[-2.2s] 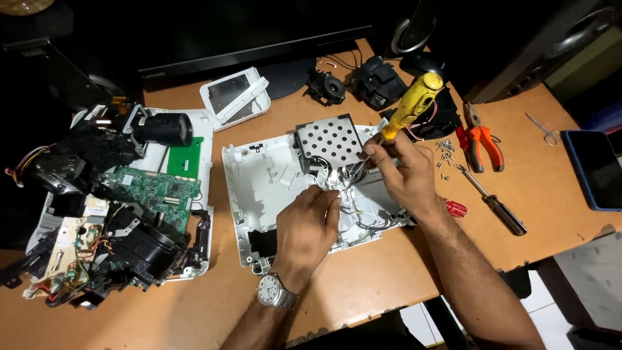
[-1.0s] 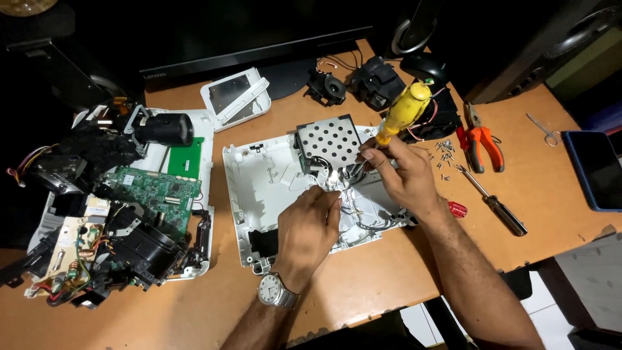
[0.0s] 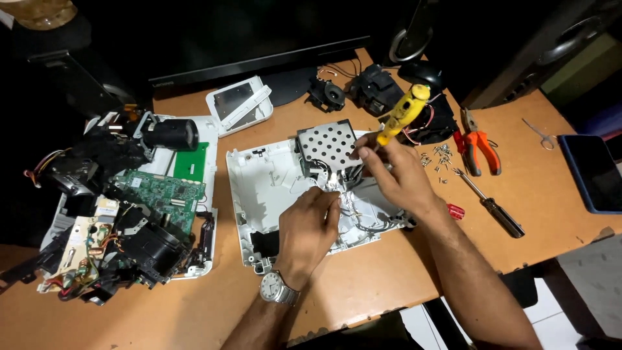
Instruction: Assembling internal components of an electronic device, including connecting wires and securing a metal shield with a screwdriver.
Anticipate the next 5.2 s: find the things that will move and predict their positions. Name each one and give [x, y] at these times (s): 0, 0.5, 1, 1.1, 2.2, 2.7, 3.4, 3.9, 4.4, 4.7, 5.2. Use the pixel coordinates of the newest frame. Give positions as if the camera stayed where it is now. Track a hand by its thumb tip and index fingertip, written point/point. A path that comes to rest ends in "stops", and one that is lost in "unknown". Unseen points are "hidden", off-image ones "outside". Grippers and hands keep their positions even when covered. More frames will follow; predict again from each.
yellow-handled screwdriver: [397, 124] [374, 120] [368, 128] [370, 125] [369, 115] [382, 118] [381, 120] [544, 112] [516, 120] [512, 119] [524, 117]
left hand: [337, 199]/[339, 199] [337, 195]/[340, 194] [389, 144]/[369, 134] [386, 141]/[369, 140] [354, 153]/[350, 156] [348, 156]/[354, 160] [353, 158]/[357, 160] [330, 188]/[356, 174] [322, 194]/[344, 180] [322, 192]/[344, 181] [344, 195]/[353, 185]
right hand: [361, 154]/[356, 147] [348, 160]/[350, 159] [358, 166]/[369, 167] [357, 167]/[367, 162] [349, 132]/[367, 84] [365, 125]/[388, 86] [359, 137]/[400, 84] [524, 106]/[598, 78] [505, 116]/[564, 87] [496, 114]/[557, 86] [519, 102]/[598, 78]

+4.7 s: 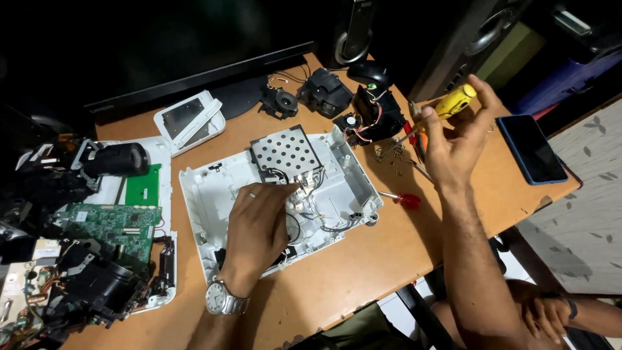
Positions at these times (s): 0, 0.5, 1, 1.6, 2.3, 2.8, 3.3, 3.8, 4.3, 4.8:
yellow-handled screwdriver: [444, 110] [448, 108] [372, 130] [365, 131] [357, 140] [383, 130] [352, 136] [335, 139] [304, 135] [320, 126]
left hand: [277, 201]/[297, 187] [298, 201]/[306, 190] [302, 193]/[305, 175] [268, 177]/[277, 176] [253, 177]/[261, 172] [261, 178]/[284, 178] [250, 178]/[267, 184] [251, 177]/[269, 184] [304, 179]/[295, 165] [305, 164]/[306, 167]
right hand: [431, 106]/[476, 76] [442, 95]/[499, 67] [375, 109]/[423, 73] [375, 112]/[422, 82] [363, 131]/[415, 99] [388, 113]/[439, 80] [339, 135]/[371, 103] [323, 142]/[348, 106] [280, 160]/[302, 101] [298, 143]/[304, 96]

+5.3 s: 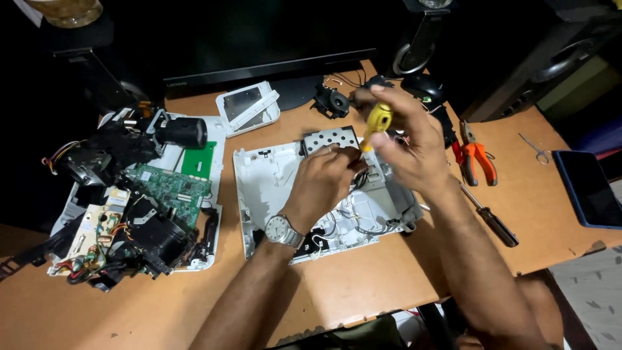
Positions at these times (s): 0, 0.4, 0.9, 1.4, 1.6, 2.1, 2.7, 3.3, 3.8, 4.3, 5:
yellow-handled screwdriver: [374, 128] [382, 118] [369, 118] [355, 127] [357, 131] [366, 128] [418, 114] [413, 190] [404, 195] [420, 193] [420, 193]
left hand: [359, 163]/[356, 164] [354, 166]/[356, 168] [349, 171]/[352, 174] [347, 169]/[348, 178] [348, 168]/[348, 179] [339, 160]/[347, 155] [298, 209]/[319, 192] [303, 203]/[318, 194] [305, 199]/[318, 190] [280, 193]/[289, 180] [258, 188]/[238, 166]
right hand: [364, 136]/[377, 88] [366, 132]/[373, 90] [362, 140]/[370, 90] [361, 148]/[376, 94] [354, 143]/[387, 97] [363, 149]/[372, 125] [439, 117]/[454, 117] [416, 194]/[424, 192] [408, 190]/[418, 188] [412, 178]/[412, 176] [403, 195]/[402, 194]

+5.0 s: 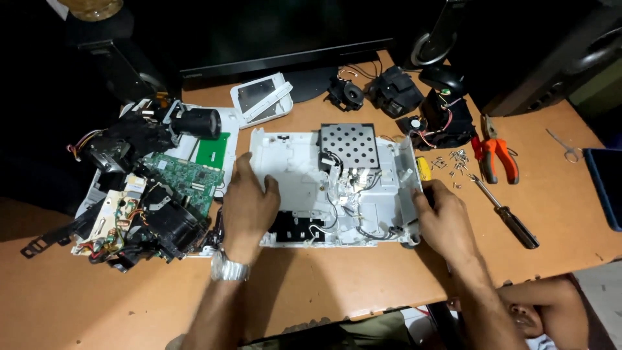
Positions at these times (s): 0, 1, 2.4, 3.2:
white plastic device chassis with perforated metal shield: [332, 190] [342, 180] [316, 170] [316, 170]
left hand: [269, 181]/[251, 158] [285, 134]/[281, 125] [344, 199]/[346, 203] [341, 195]/[342, 199]
right hand: [415, 194]/[415, 193] [396, 225]/[408, 230] [363, 198]/[360, 193] [363, 197]/[363, 199]

